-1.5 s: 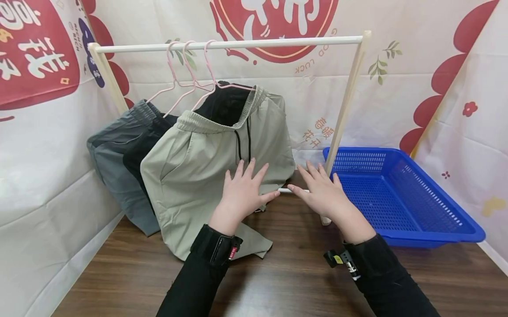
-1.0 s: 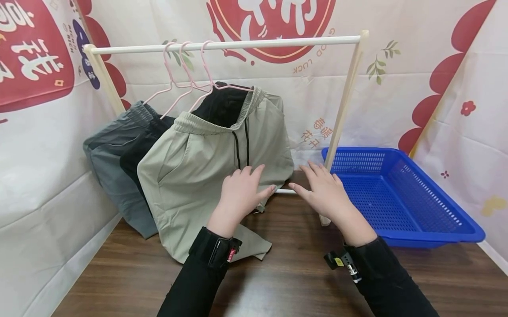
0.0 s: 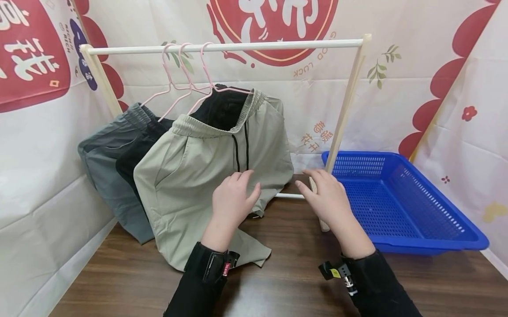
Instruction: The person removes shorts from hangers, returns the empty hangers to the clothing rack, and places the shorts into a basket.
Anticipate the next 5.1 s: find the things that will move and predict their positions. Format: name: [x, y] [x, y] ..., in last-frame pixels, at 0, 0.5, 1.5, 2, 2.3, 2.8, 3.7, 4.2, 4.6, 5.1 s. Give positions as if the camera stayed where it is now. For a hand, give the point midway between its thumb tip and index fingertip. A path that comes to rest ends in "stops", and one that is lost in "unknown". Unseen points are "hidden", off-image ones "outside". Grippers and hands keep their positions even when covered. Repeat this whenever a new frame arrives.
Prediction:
light grey-green drawstring shorts: [208, 171] [208, 171] [208, 171] [208, 171] [208, 171] [208, 171] [224, 174] stops
left hand: [263, 178] [260, 180] [233, 163] [207, 157] [195, 154] [181, 155] [182, 161] [180, 163] [177, 164] [171, 162]

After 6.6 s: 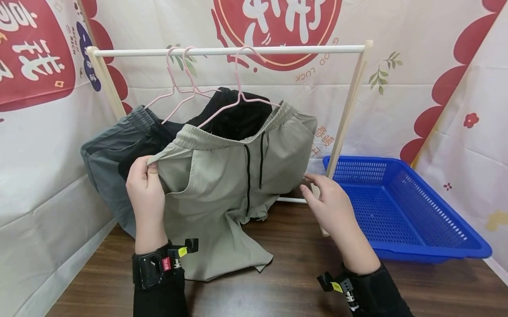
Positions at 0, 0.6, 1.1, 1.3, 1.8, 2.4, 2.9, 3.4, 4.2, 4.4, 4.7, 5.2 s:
light grey-green drawstring shorts: [225, 183] [229, 190] [234, 197] [237, 201] [242, 208] [245, 211] [247, 214] [249, 220] [252, 229] [252, 231] [251, 232] [254, 236]
pink wire hanger: [240, 97] [251, 111] [265, 125] [274, 131] [284, 145] [285, 145] [283, 146] [275, 151] [261, 160] [256, 164] [260, 163] [271, 169]
left hand: [165, 160] [166, 161] [172, 164] [177, 164] [187, 165] [189, 166] [194, 167] [201, 168] [235, 174] [241, 179] [242, 178] [250, 180]
right hand: [310, 179] [318, 173] [330, 164] [337, 161] [329, 170] [330, 176] [331, 175] [327, 177] [321, 182] [318, 183] [313, 184] [307, 187]

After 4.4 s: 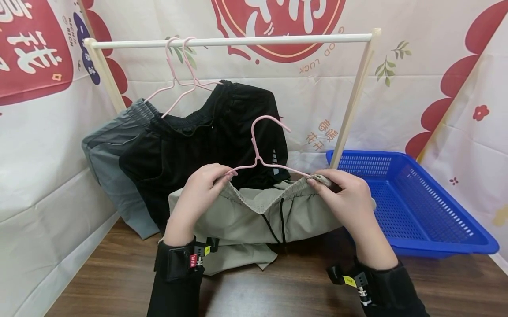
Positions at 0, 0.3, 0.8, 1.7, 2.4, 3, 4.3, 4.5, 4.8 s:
light grey-green drawstring shorts: [254, 225] [253, 227] [256, 231] [260, 235] [266, 223] [270, 221] [274, 218] stops
pink wire hanger: [258, 158] [262, 157] [273, 163] [280, 166] [296, 156] [296, 157] [313, 146] stops
left hand: [242, 173] [244, 172] [252, 175] [254, 177] [232, 169] [224, 164] [198, 157] [198, 160] [194, 160]
right hand: [321, 178] [316, 178] [310, 181] [313, 183] [328, 176] [330, 178] [340, 173] stops

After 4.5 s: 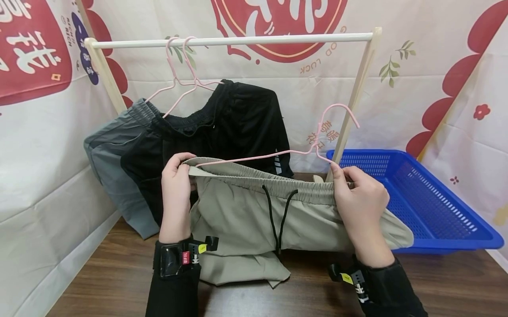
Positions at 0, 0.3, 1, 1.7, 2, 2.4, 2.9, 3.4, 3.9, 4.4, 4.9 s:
light grey-green drawstring shorts: [276, 217] [275, 217] [276, 217] [275, 222] [276, 222] [276, 222] [277, 223] [277, 222] [277, 227] [273, 228] [273, 233]
pink wire hanger: [315, 145] [317, 144] [319, 145] [311, 151] [317, 149] [322, 146] [327, 144] [330, 142] [320, 144] [307, 139] [298, 139]
left hand: [199, 160] [196, 160] [207, 154] [199, 161] [198, 162] [208, 163] [214, 157] [216, 166] [218, 166] [220, 169] [201, 157]
right hand: [343, 171] [342, 171] [343, 171] [339, 176] [343, 174] [345, 172] [349, 170] [351, 170] [341, 170] [332, 163] [323, 164]

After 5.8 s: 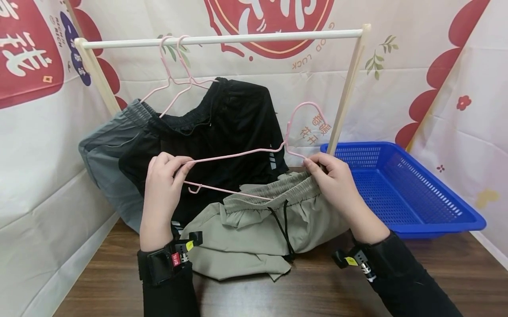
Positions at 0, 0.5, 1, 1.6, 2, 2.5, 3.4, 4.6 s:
pink wire hanger: [285, 144] [272, 135] [254, 131] [231, 124] [224, 121] [222, 113] [232, 74] [253, 77]
left hand: [200, 162] [186, 159] [165, 161] [143, 163] [137, 163] [139, 161] [164, 134] [191, 127]
right hand: [314, 163] [313, 163] [313, 165] [320, 165] [324, 166] [336, 159] [326, 164] [326, 164]

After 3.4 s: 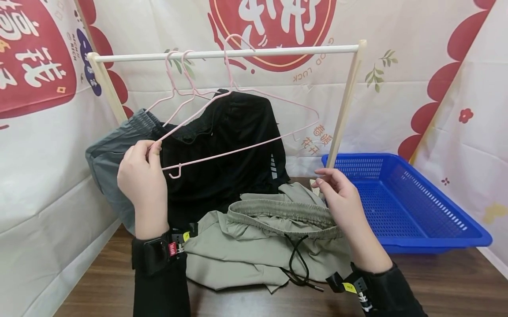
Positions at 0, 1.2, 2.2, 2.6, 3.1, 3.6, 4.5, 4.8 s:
pink wire hanger: [233, 86] [253, 89] [260, 92] stops
left hand: [165, 142] [191, 136] [200, 153] [203, 158] [199, 163] [214, 176] [242, 209] [244, 215]
right hand: [324, 174] [324, 175] [325, 175] [335, 171] [329, 180] [325, 195] [327, 224] [330, 228]

